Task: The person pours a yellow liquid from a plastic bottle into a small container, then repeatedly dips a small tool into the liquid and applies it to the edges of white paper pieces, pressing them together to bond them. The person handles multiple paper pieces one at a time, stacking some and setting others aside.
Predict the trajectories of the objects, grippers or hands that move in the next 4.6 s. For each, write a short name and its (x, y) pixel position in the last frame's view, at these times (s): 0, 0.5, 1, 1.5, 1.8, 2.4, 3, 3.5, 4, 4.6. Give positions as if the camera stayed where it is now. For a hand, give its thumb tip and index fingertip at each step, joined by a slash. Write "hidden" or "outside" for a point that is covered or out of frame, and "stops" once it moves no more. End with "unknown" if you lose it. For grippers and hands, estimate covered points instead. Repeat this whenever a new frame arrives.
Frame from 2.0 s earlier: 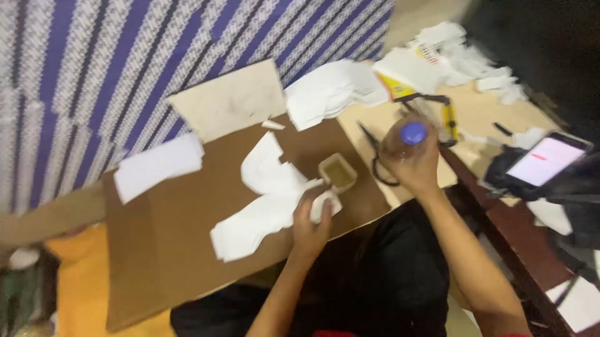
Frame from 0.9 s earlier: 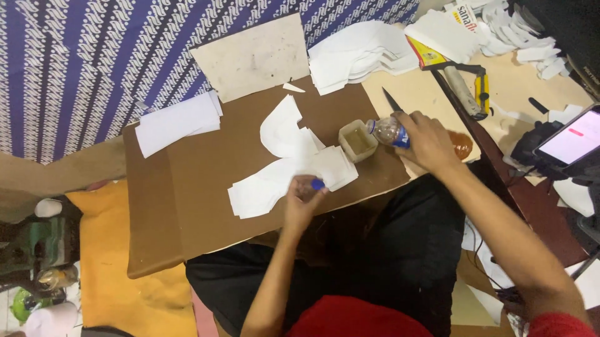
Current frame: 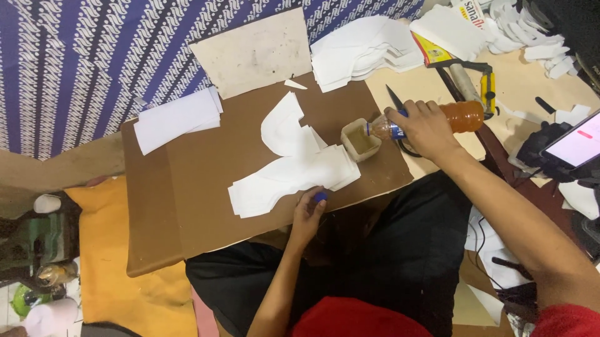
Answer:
plastic bottle of yellow liquid: (429, 121) (429, 119) (430, 118) (430, 122) (430, 127) (407, 149) (407, 177) (386, 139) (388, 137) (397, 138)
blue bottle cap: (320, 197) (320, 195) (322, 196) (323, 196) (323, 196) (324, 187) (327, 184) (347, 116) (370, 116) (377, 121)
left hand: (323, 199)/(320, 186) (325, 199)/(318, 189) (326, 202)/(323, 190) (325, 201)/(322, 190) (326, 200)/(323, 190) (326, 192)/(323, 177) (329, 190)/(327, 176) (350, 126)/(343, 109) (367, 125)/(362, 111) (369, 139)/(363, 106)
right hand: (406, 137)/(391, 112) (407, 136)/(389, 110) (406, 135)/(388, 110) (406, 135)/(390, 113) (405, 139)/(392, 116) (380, 157)/(387, 122) (378, 189)/(382, 165) (371, 154)/(384, 123) (373, 157)/(383, 124) (390, 157)/(397, 123)

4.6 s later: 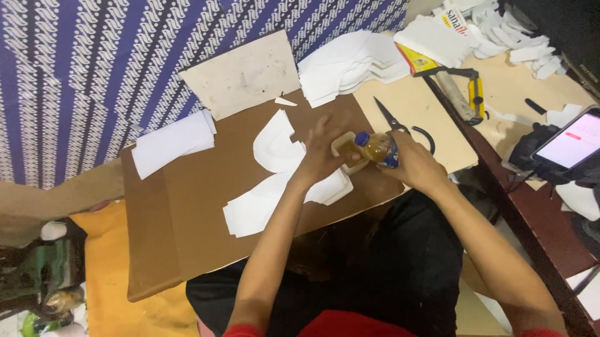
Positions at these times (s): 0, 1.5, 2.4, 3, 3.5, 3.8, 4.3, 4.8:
plastic bottle of yellow liquid: (384, 153) (375, 159) (440, 73) (427, 60) (422, 64) stops
blue bottle cap: (362, 139) (354, 150) (462, 34) (443, 26) (438, 30) stops
small square plastic container: (349, 153) (347, 154) (367, 145) (369, 143) (364, 142) (375, 137) stops
stack of U-shaped white paper pieces: (277, 146) (277, 146) (277, 146) (277, 146) (285, 146) (289, 144) (299, 133) (298, 134)
stack of long notched white paper pieces: (278, 194) (278, 194) (278, 194) (278, 194) (278, 194) (278, 194) (278, 194) (294, 196)
left hand: (358, 155)/(350, 123) (359, 175)/(339, 140) (380, 164)/(353, 129) (297, 176)/(292, 161) (280, 149)/(262, 153) (285, 143)/(268, 146) (295, 132)/(283, 133) (311, 184)/(293, 177)
right hand: (381, 170)/(385, 137) (376, 179)/(377, 147) (418, 73)/(453, 52) (402, 68)/(450, 41) (354, 160)/(379, 122) (367, 152)/(397, 115) (363, 159)/(393, 126) (369, 162)/(381, 140)

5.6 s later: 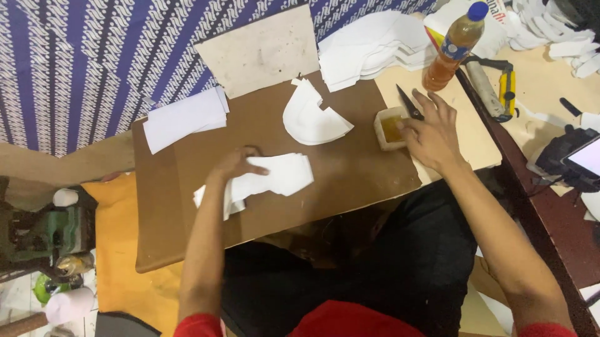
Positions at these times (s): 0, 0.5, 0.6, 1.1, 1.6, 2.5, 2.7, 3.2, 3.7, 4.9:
stack of long notched white paper pieces: (255, 180) (245, 182) stops
left hand: (270, 174)/(260, 161) (296, 187)/(281, 153) (296, 191)/(275, 151) (295, 187)/(280, 154) (323, 190)/(320, 157) (325, 179)/(326, 165) (325, 179)/(327, 165) (325, 179)/(326, 165) (325, 178)/(327, 165) (288, 165)/(282, 150)
right hand: (402, 129)/(402, 128) (404, 142)/(407, 140) (404, 143)/(404, 138) (407, 145)/(410, 143) (412, 144)/(411, 139) (349, 163)/(337, 160) (350, 162)/(334, 158) (350, 164)/(334, 163) (354, 174)/(339, 171) (385, 145)/(389, 133)

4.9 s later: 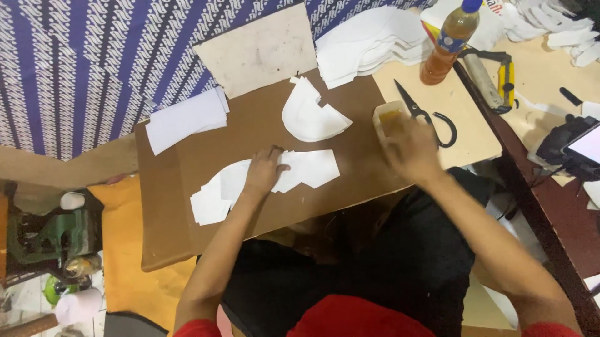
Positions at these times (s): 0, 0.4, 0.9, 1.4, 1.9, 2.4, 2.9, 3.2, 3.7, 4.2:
long notched white paper piece: (280, 171) (257, 137) (282, 172) (288, 168) (291, 163) stops
left hand: (288, 166)/(282, 151) (250, 135)/(245, 134) (284, 172)/(252, 172) (286, 174)/(242, 169) (302, 172)/(276, 164) (340, 180)/(340, 168) (336, 180)/(340, 168) (335, 180)/(339, 168) (335, 180)/(339, 169) (324, 175)/(333, 166)
right hand: (383, 143)/(388, 131) (386, 131)/(396, 124) (398, 137)/(403, 136) (400, 139)/(406, 136) (372, 163)/(379, 159) (358, 172)/(350, 161) (357, 173)/(347, 164) (356, 179)/(347, 171) (354, 193)/(346, 185) (353, 198)/(348, 191)

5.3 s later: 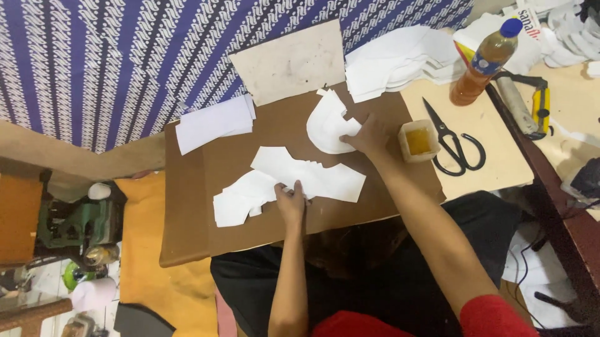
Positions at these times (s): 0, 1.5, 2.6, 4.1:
stack of U-shaped white paper pieces: (330, 126) (488, 139) (483, 147) (483, 147)
long notched white paper piece: (307, 177) (310, 183) (295, 105) (299, 124)
left hand: (298, 183)/(288, 186) (296, 188)/(278, 188) (291, 114)/(265, 110) (302, 126)/(297, 126)
right hand: (341, 140)/(370, 115) (492, 162)/(557, 125) (469, 184)/(511, 162) (453, 193)/(486, 169)

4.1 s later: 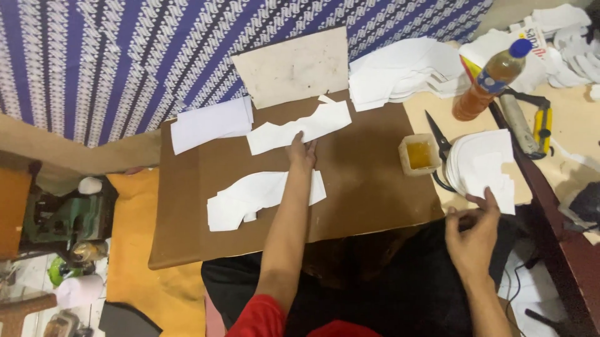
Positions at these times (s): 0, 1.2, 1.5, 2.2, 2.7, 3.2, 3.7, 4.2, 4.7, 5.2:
stack of long notched white paper pieces: (262, 193) (260, 197) (249, 204) (249, 204) (249, 204) (249, 204) (263, 197) (246, 205) stops
long notched white paper piece: hidden hidden (293, 198) (311, 194) (308, 189) (278, 193) (281, 192) (285, 191) (308, 188) (305, 187)
left hand: (302, 132)/(296, 131) (305, 190)/(296, 174) (335, 180)/(337, 174) (364, 202)/(359, 182) (344, 185)/(337, 167) (306, 172)/(308, 171) (312, 181)/(303, 168) (314, 175)/(322, 174) (355, 179)/(356, 171) (354, 190)/(350, 171)
right hand: (453, 211)/(488, 189) (422, 173)/(425, 172) (425, 175)/(430, 173) (424, 179)/(434, 172) (429, 175)/(437, 169) (433, 175)/(439, 167) (430, 176)/(439, 172) (433, 175)/(441, 167) (430, 177)/(438, 171) (433, 176)/(443, 168)

